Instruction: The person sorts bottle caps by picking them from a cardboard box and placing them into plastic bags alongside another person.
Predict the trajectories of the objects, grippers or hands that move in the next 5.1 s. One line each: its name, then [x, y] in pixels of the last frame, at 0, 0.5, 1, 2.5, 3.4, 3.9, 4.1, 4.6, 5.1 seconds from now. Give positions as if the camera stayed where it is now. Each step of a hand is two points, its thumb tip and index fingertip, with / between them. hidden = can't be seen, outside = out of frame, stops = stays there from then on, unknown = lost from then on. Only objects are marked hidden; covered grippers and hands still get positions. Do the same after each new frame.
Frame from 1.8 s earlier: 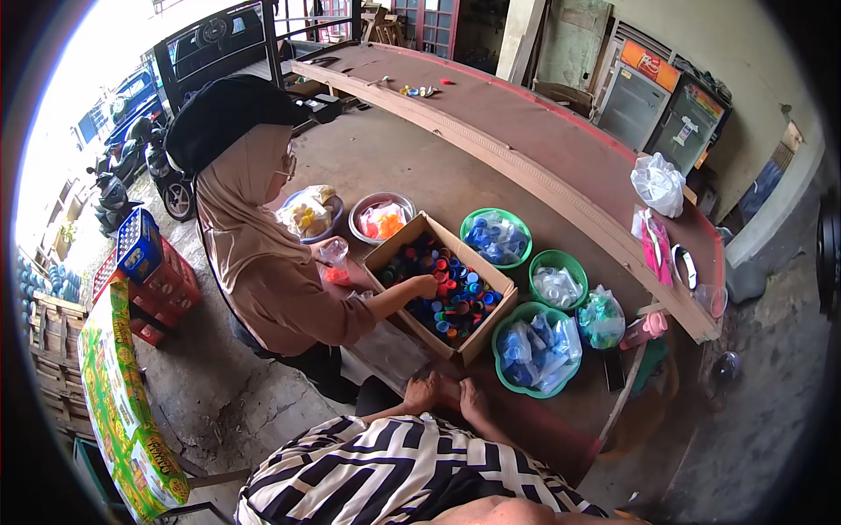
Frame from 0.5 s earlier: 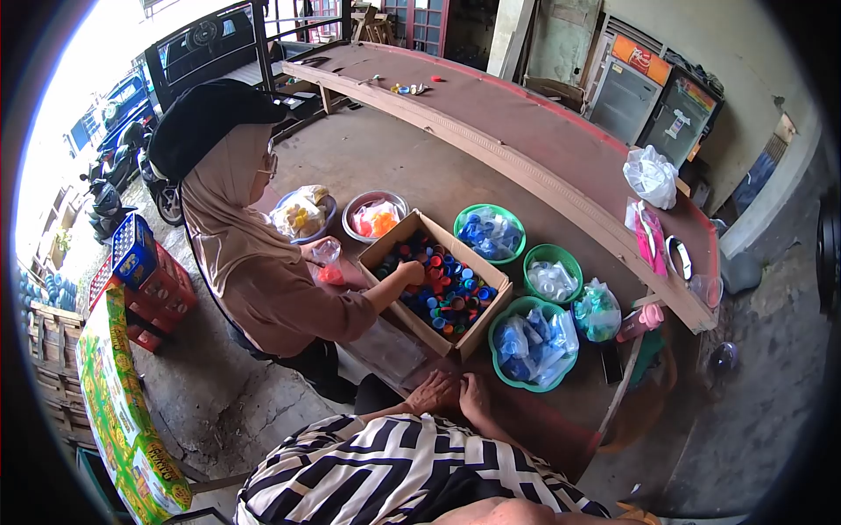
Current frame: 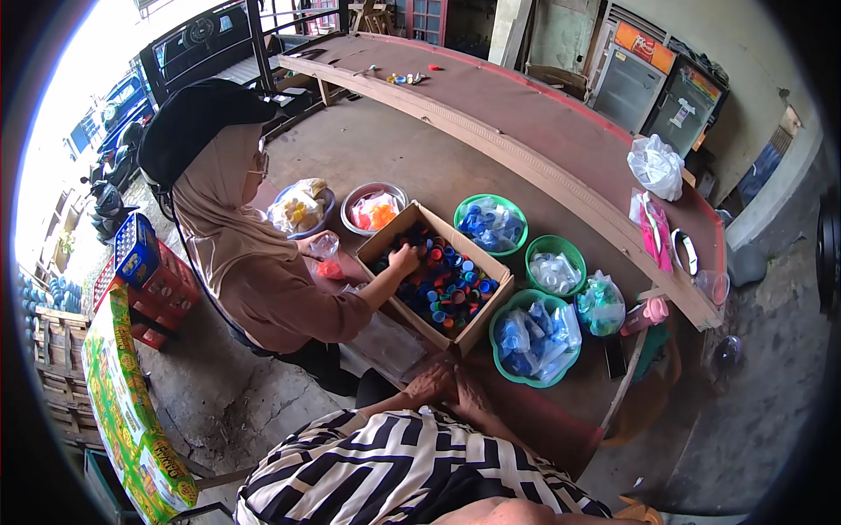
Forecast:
clear bag of orange bottle caps: hidden [460, 386] [487, 358] [443, 313] [441, 311] [441, 313] [443, 312] [454, 301] [454, 303]
left hand: [453, 390]/[456, 364] [459, 387]/[455, 368] [481, 359]/[483, 345] [445, 316]/[429, 310] [443, 318]/[427, 310] [443, 318]/[426, 313] [445, 317]/[429, 312] [458, 305]/[443, 293] [454, 312]/[443, 297]
right hand: [445, 398]/[457, 364] [456, 391]/[464, 362] [494, 355]/[498, 345] [451, 339]/[462, 308] [454, 340]/[461, 306] [453, 341]/[461, 307] [453, 340]/[463, 306] [453, 348]/[467, 310] [456, 345]/[463, 317]

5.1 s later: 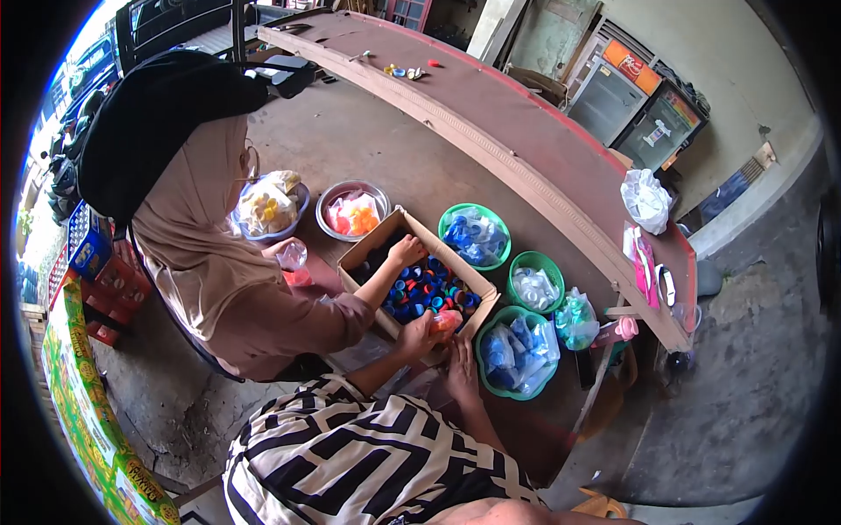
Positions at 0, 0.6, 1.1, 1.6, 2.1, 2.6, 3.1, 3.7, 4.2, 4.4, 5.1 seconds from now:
clear bag of orange bottle caps: [445, 323] [448, 325] [450, 297] [417, 176] [350, 185] [347, 195] stops
left hand: [444, 330]/[432, 315] [443, 333]/[434, 316] [449, 301]/[434, 292] [418, 179]/[400, 177] [423, 274]/[424, 270] [348, 182]/[328, 182] [451, 215]/[444, 193] [420, 335]/[423, 327] [414, 337]/[412, 335] [416, 335]/[407, 335] [419, 312]/[415, 283]
right hand: [444, 362]/[453, 336] [448, 357]/[452, 334] [442, 362]/[448, 336] [441, 366]/[447, 338] [439, 366]/[444, 339] [439, 365]/[443, 338] [439, 363]/[447, 338] [438, 365]/[448, 337] [430, 341]/[426, 335] [425, 332]/[427, 314] [444, 333]/[441, 324]

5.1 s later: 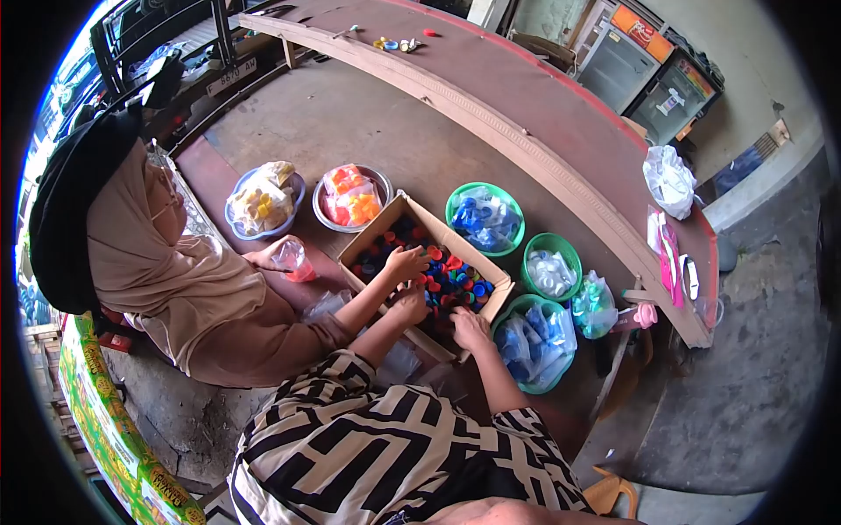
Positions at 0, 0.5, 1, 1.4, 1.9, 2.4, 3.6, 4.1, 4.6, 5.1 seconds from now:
clear plastic bag: hidden hidden hidden hidden [436, 385] [436, 385] [466, 399] [483, 368] [474, 386] [474, 383]
left hand: [428, 303]/[423, 273] [440, 313]/[446, 290] [432, 322]/[432, 307] [432, 327]/[424, 318] [436, 342]/[440, 330] [423, 387]/[416, 369] [435, 395]/[442, 380] [438, 372]/[442, 363] [453, 365]/[446, 363] [481, 369]/[475, 365]
right hand: [455, 326]/[452, 316] [460, 322]/[458, 318] [457, 322]/[457, 317] [453, 324]/[453, 322] [480, 368]/[479, 354] [486, 402]/[481, 394] [503, 379]/[504, 376] [533, 348]/[533, 348] [512, 374]/[519, 364] [472, 378]/[482, 375]

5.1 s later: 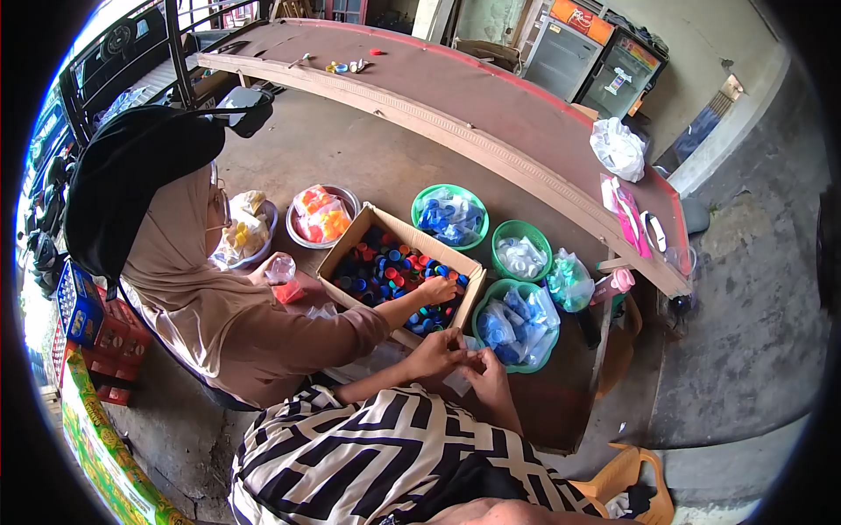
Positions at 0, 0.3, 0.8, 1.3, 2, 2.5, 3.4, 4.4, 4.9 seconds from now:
clear plastic bag: [464, 365] [464, 362] [494, 356] [473, 368] [468, 366] [444, 376] [443, 359] [455, 378] [448, 371]
left hand: [468, 350]/[461, 348] [463, 380]/[477, 325] [461, 380]/[466, 377] [464, 366]/[458, 362] [456, 376]/[463, 355] [432, 358]/[427, 357] [419, 348]/[435, 335] [434, 366]/[450, 354] [431, 363]/[444, 351]
right hand: [461, 360]/[471, 356] [470, 361]/[475, 358] [556, 329]/[556, 325] [482, 369]/[488, 362] [475, 368]/[478, 367] [458, 370]/[457, 358] [438, 300]/[438, 296] [463, 328]/[461, 323] [441, 303]/[439, 304]

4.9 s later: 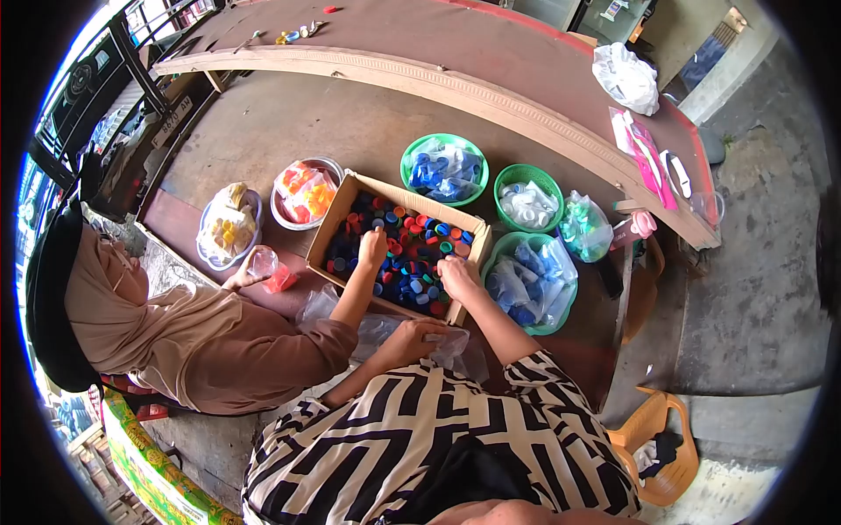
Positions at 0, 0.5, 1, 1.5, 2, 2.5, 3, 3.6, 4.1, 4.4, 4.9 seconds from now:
clear plastic bag: [455, 349] [454, 342] [458, 341] [451, 343] [459, 346] [456, 342] [449, 353] [432, 357] [470, 370] [486, 378] [476, 381]
blue bottle cap: hidden [437, 276] [459, 303] hidden hidden hidden [442, 349] [455, 361] [466, 371] [473, 377] hidden
blue bottle cap: hidden hidden hidden hidden hidden hidden hidden hidden [507, 329] [494, 369] hidden
left hand: [435, 342]/[448, 327] [433, 333]/[446, 316] [436, 334]/[448, 310] [442, 343]/[453, 312] [440, 338]/[463, 316] [434, 338]/[459, 317] [430, 349]/[457, 325] [410, 351]/[426, 323] [448, 366]/[463, 335] [461, 376]/[478, 345] [452, 386]/[467, 354]
right hand: [443, 269]/[441, 270] [438, 282]/[436, 268] [450, 312]/[455, 289] [452, 337]/[459, 323] [449, 272]/[454, 275] [443, 269]/[450, 270] [448, 269]/[452, 268] [453, 273]/[452, 277] [521, 324]/[515, 322] [506, 369]/[506, 367] [517, 348]/[514, 340]

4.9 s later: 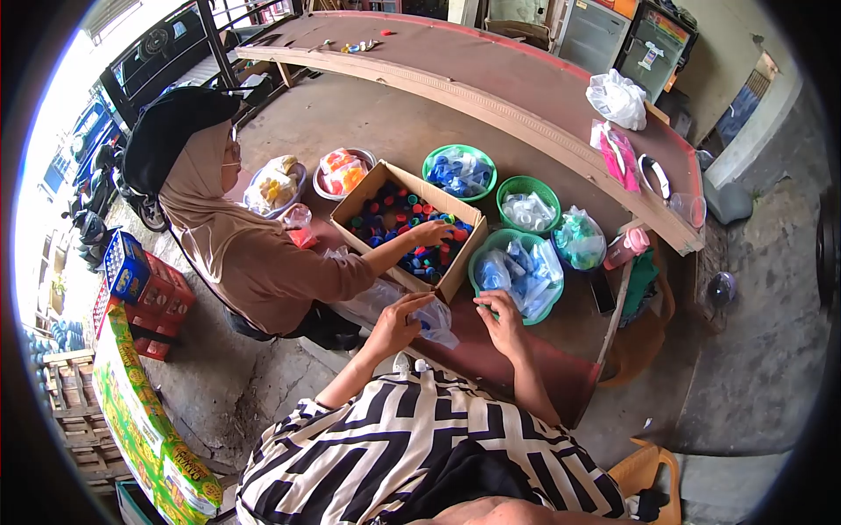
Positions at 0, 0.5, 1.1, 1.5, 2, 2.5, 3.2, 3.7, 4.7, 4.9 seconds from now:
clear plastic bag: [436, 323] [425, 317] [424, 301] [429, 297] [425, 292] [418, 292] [417, 298] [417, 290] [435, 269] [438, 269]
left hand: [414, 322]/[432, 294] [409, 311]/[428, 290] [412, 294]/[431, 278] [419, 293]/[437, 280] [416, 286]/[434, 271] [409, 282]/[425, 267] [402, 290]/[424, 280] [403, 283]/[424, 272] [422, 254]/[440, 240] [423, 250]/[439, 237]
right hand: [480, 305]/[479, 298] [445, 256]/[444, 254] [440, 252]/[442, 251] [424, 246]/[423, 246] [417, 252]/[422, 247] [420, 245]/[421, 249] [408, 255]/[404, 247] [415, 254]/[410, 242] [446, 282]/[460, 256] [445, 295]/[452, 277]

